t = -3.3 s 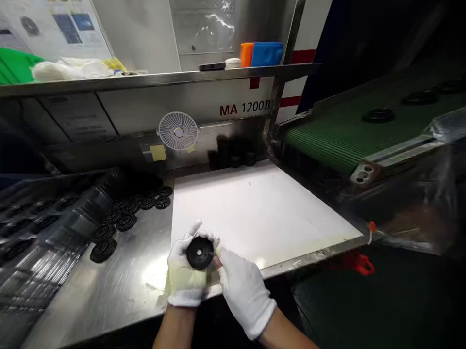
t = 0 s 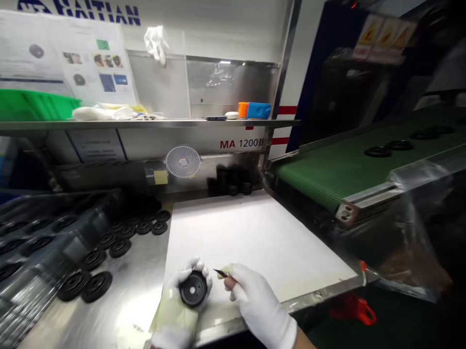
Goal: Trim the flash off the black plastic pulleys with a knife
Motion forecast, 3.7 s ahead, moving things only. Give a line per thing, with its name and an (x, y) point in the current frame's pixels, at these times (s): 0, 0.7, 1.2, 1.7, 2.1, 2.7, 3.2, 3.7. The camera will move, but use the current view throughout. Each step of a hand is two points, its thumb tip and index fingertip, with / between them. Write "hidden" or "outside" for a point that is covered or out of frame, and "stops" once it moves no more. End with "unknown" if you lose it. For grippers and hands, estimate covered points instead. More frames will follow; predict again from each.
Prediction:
utility knife: (224, 275) (208, 291) (207, 293) (199, 301) (200, 298) (199, 302) (202, 299) (204, 299)
left hand: (194, 269)/(195, 258) (189, 261)/(191, 257) (191, 267)/(193, 252) (187, 266)/(190, 252) (187, 261)/(186, 255) (190, 265)/(187, 254) (188, 265)/(186, 256) (188, 266)/(189, 258)
right hand: (229, 281)/(225, 290) (212, 293)/(213, 305) (210, 296)/(208, 301) (205, 304)/(204, 315) (207, 304)/(204, 312) (207, 308)/(204, 317) (209, 306)/(206, 313) (210, 307)/(208, 313)

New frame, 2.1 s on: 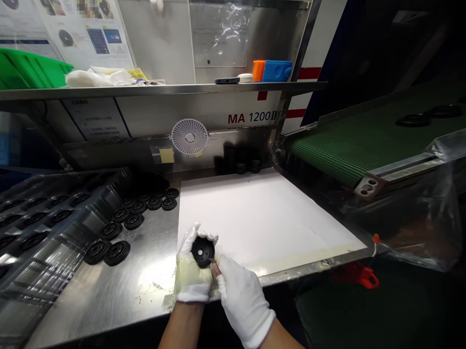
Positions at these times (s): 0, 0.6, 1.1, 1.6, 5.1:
utility knife: (213, 262) (212, 265) (215, 263) (216, 263) (290, 276)
black plastic pulley: (202, 251) (204, 250) (203, 251) (203, 255) (215, 276)
left hand: (199, 231)/(198, 225) (202, 234)/(199, 225) (200, 234)/(198, 226) (200, 235)/(201, 228) (214, 249)/(222, 246)
right hand: (220, 267)/(217, 273) (220, 271)/(217, 277) (222, 268)/(219, 274) (223, 269)/(221, 274) (255, 266)/(254, 268)

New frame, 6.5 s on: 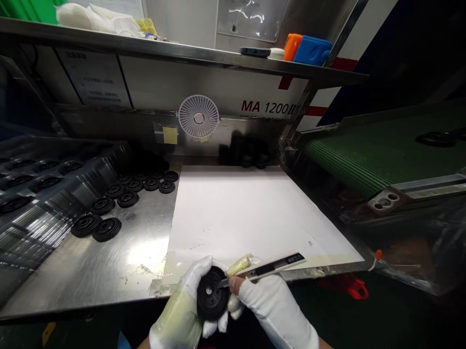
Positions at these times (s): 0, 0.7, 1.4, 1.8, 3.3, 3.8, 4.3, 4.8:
utility knife: (264, 270) (285, 267) (271, 286) (271, 273) hidden hidden (227, 219) (218, 242)
black plastic pulley: (107, 229) (107, 229) (107, 229) (107, 229) (99, 234) (126, 207) stops
black plastic pulley: (212, 292) (209, 277) (212, 285) (215, 290) hidden hidden hidden hidden
black plastic pulley: hidden hidden hidden hidden hidden hidden (225, 239) (194, 244)
left hand: (208, 259)/(233, 297) (217, 270)/(219, 253) (226, 284)/(227, 266) (229, 308)/(237, 288) (143, 222)/(150, 210) (157, 194)/(163, 189) unknown
right hand: (229, 273)/(233, 301) (254, 258)/(255, 265) (237, 277)/(232, 275) (246, 274)/(250, 294) unknown

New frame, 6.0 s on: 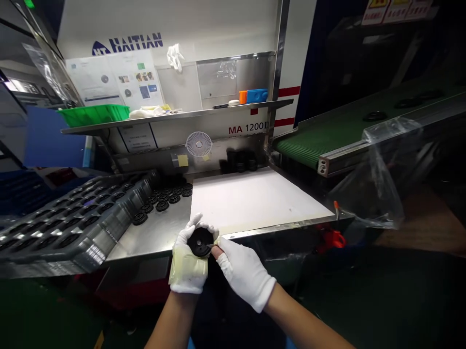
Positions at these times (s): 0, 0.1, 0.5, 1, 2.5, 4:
utility knife: (214, 246) (215, 244) (214, 228) (214, 219) (216, 223) (213, 229)
black plastic pulley: (200, 242) (200, 243) (206, 217) (204, 212) (207, 218) (207, 218)
left hand: (198, 224)/(199, 215) (197, 225)/(198, 218) (203, 206)/(202, 201) (202, 200)/(203, 200) (203, 209)/(207, 204) (204, 207)/(204, 204)
right hand: (217, 245)/(219, 254) (217, 245)/(220, 254) (216, 227)/(218, 235) (215, 220)/(217, 225) (217, 224)/(218, 229) (216, 228)/(216, 237)

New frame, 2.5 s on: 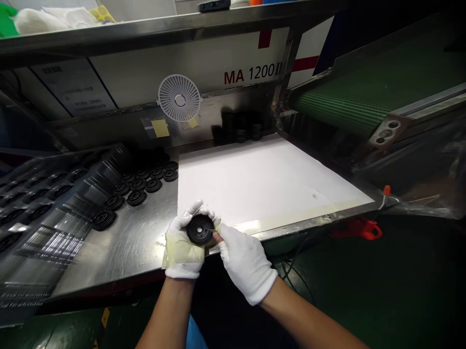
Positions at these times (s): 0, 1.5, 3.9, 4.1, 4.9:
utility knife: (216, 231) (211, 243) (246, 181) (222, 200) (217, 237)
black plastic pulley: (200, 230) (200, 229) hidden (114, 222) (114, 222)
black plastic pulley: hidden hidden (251, 195) (223, 226) (200, 227)
right hand: (218, 235)/(219, 240) (215, 243)/(216, 254) (258, 192)/(256, 196) (227, 212)/(227, 209) (223, 236)/(224, 246)

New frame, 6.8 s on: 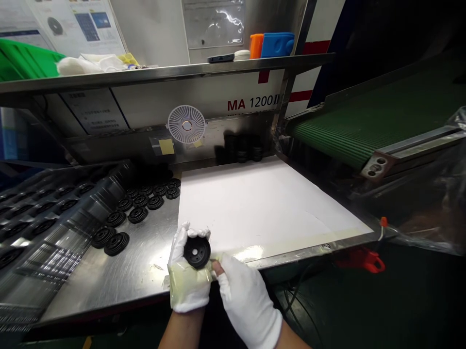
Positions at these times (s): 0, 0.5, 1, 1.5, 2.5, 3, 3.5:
utility knife: (213, 261) (214, 258) (210, 262) (211, 264) (215, 263) (211, 270) (213, 270)
left hand: (216, 252)/(191, 226) (194, 234)/(200, 220) (192, 235)/(196, 222) (194, 236)/(195, 223) (197, 234)/(198, 222) (195, 233)/(195, 225) (198, 237)/(197, 225)
right hand: (219, 265)/(218, 275) (218, 261)/(218, 270) (216, 265)/(216, 275) (217, 267)/(217, 277) (221, 267)/(220, 277) (217, 272)/(218, 284) (220, 273)/(222, 286)

